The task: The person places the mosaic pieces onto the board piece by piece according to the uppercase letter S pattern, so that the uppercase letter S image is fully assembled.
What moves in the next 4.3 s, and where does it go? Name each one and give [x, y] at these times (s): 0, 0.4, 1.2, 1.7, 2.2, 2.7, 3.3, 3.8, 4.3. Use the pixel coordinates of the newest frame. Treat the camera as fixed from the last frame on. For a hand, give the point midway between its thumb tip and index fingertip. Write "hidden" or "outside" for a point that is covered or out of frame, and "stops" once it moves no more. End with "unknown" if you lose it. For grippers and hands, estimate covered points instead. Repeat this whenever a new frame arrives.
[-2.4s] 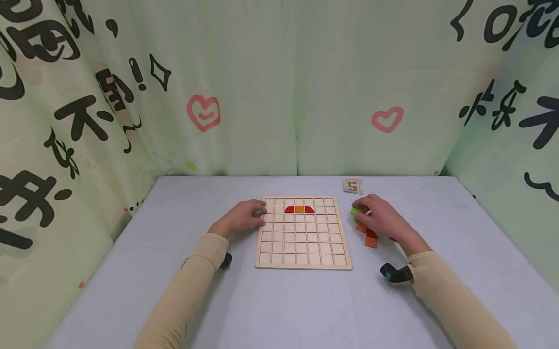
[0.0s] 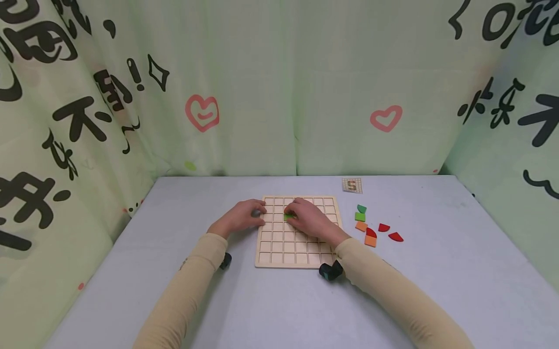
dark green quarter-circle tile: [362, 208] [362, 208] [362, 208] [362, 208] [361, 206] [360, 207] [360, 207] [349, 206] [324, 213]
right hand: [293, 215] [293, 216] [323, 209] [357, 205] [366, 206] [365, 206] [364, 206] [353, 206] [330, 213]

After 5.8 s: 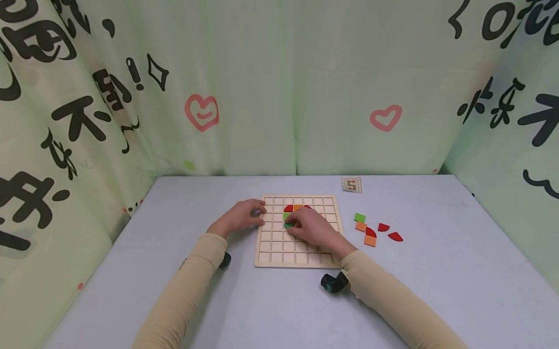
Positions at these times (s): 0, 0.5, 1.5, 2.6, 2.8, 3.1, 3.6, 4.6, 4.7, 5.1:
right hand: [294, 226] [294, 226] [294, 226] [295, 225] [296, 224] [300, 223] [323, 224] [371, 216] [369, 219] [366, 227]

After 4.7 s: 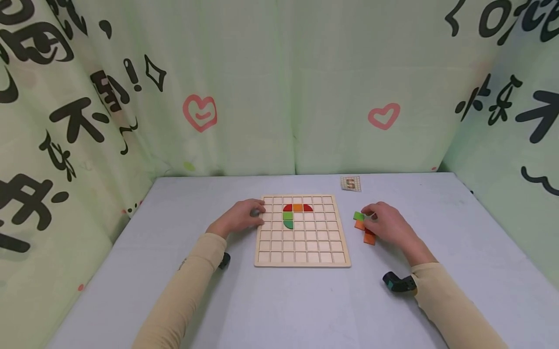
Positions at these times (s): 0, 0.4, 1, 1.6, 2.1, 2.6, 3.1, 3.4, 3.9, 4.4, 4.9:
orange square tile: [359, 225] [360, 225] [359, 224] [358, 226] [357, 222] [341, 223] [319, 223] [309, 225] [300, 224] stops
right hand: [368, 217] [366, 225] [364, 224] [361, 226] [359, 222] [345, 222] [322, 223] [314, 224] [305, 224] stops

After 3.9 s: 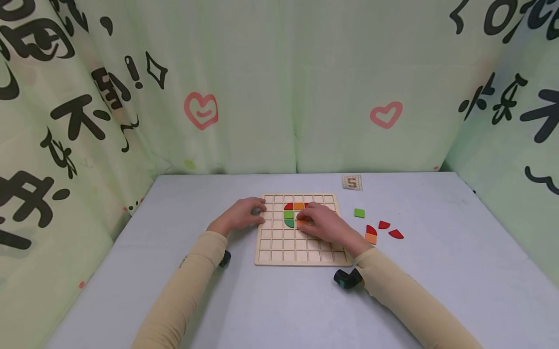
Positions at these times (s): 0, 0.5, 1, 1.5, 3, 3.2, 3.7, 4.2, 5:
right hand: [306, 223] [305, 222] [305, 223] [305, 223] [363, 216] [378, 218] [385, 221] stops

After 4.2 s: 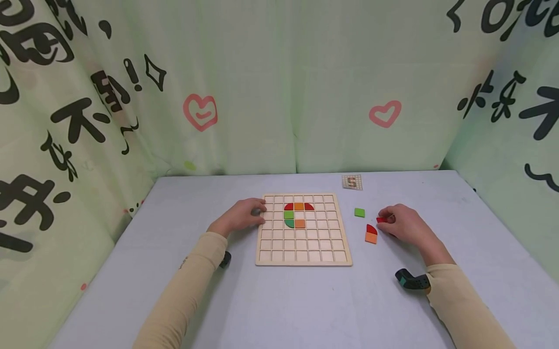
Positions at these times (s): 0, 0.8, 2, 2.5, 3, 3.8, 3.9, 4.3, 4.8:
red quarter-circle tile: [382, 220] [380, 218] [377, 218] [377, 218] [370, 213] [326, 224] [321, 225] [313, 223] [311, 223]
right hand: [382, 220] [381, 220] [381, 217] [380, 218] [372, 215] [329, 225] [325, 226] [316, 224] [314, 223]

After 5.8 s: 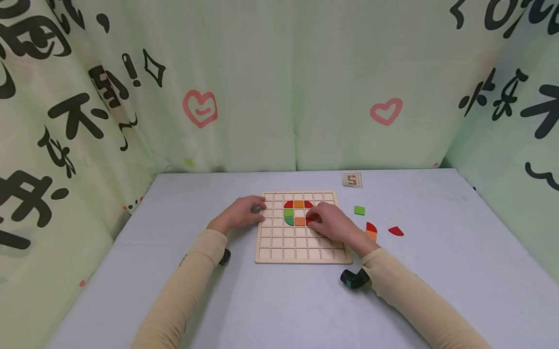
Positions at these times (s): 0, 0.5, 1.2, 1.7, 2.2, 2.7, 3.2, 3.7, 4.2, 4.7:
light green square tile: [359, 209] [359, 209] [359, 209] [359, 209] [359, 209] [357, 210] [357, 209] [355, 207] [341, 209] [321, 225]
right hand: [314, 221] [318, 218] [367, 209] [373, 211] [367, 210] [362, 211] [361, 207] [359, 207] [345, 209] [324, 226]

